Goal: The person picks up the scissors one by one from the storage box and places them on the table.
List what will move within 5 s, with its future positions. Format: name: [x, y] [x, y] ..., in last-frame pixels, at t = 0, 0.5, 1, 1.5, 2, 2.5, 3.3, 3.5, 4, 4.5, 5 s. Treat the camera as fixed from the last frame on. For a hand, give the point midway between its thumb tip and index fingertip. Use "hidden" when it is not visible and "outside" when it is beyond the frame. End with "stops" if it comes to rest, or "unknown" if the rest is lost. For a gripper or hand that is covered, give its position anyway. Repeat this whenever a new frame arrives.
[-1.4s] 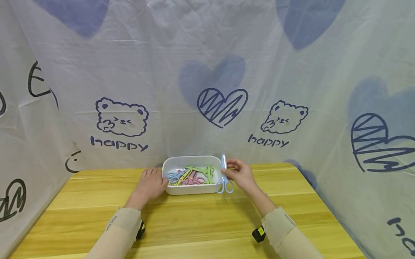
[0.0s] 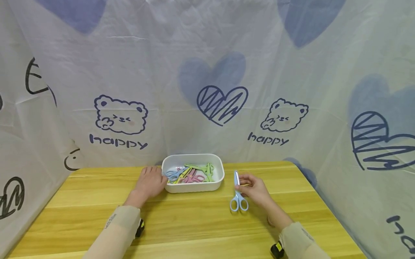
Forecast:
blue scissors: [238, 194] [242, 199] [246, 204] [248, 208] [251, 210] stops
right hand: [234, 179] [236, 184] [240, 188] [242, 191] [244, 193] stops

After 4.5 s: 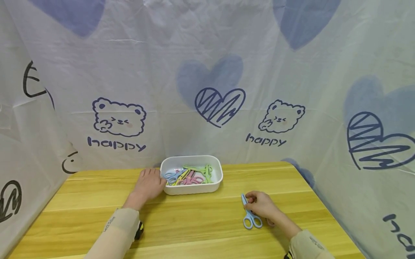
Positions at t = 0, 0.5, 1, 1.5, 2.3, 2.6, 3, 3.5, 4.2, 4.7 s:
right hand: [241, 198] [242, 196] [239, 187] [232, 179] [215, 171] [212, 169] [205, 165] [206, 160] [203, 164] [197, 171]

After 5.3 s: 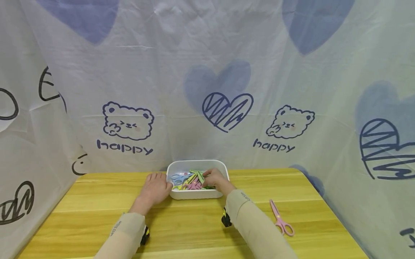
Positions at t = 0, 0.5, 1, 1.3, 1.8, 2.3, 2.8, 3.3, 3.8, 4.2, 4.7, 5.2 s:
green scissors: [202, 178] [202, 178] [202, 177] [202, 177] [202, 175] [203, 173] [203, 172] [206, 172] [210, 177] [214, 184] [220, 193] [226, 200]
right hand: [202, 179] [202, 177] [201, 175] [201, 173] [201, 169] [203, 164] [203, 161] [206, 161] [210, 165] [214, 171] [220, 180] [226, 186]

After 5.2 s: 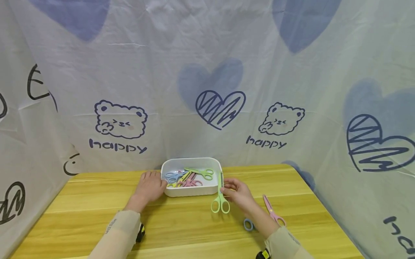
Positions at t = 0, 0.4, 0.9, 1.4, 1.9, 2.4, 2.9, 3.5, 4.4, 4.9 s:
green scissors: [220, 196] [222, 202] [223, 208] [224, 211] [225, 213] [227, 215] stops
right hand: [220, 182] [221, 187] [222, 192] [222, 196] [223, 198] stops

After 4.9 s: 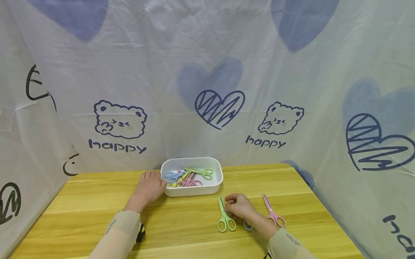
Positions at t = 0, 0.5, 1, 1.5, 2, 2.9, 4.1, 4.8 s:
right hand: [223, 201] [221, 203] [221, 203] [223, 193] [218, 178] [205, 163] [194, 171] [193, 174]

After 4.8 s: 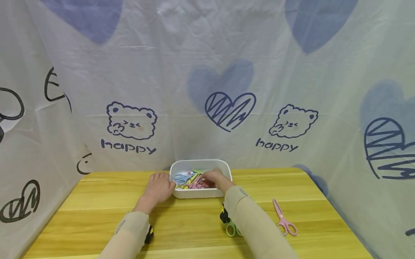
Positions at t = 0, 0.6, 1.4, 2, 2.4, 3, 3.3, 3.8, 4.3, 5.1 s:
right hand: [201, 176] [200, 174] [197, 175] [195, 176] [195, 174] [191, 178] [191, 179] [188, 179] [190, 178] [192, 174]

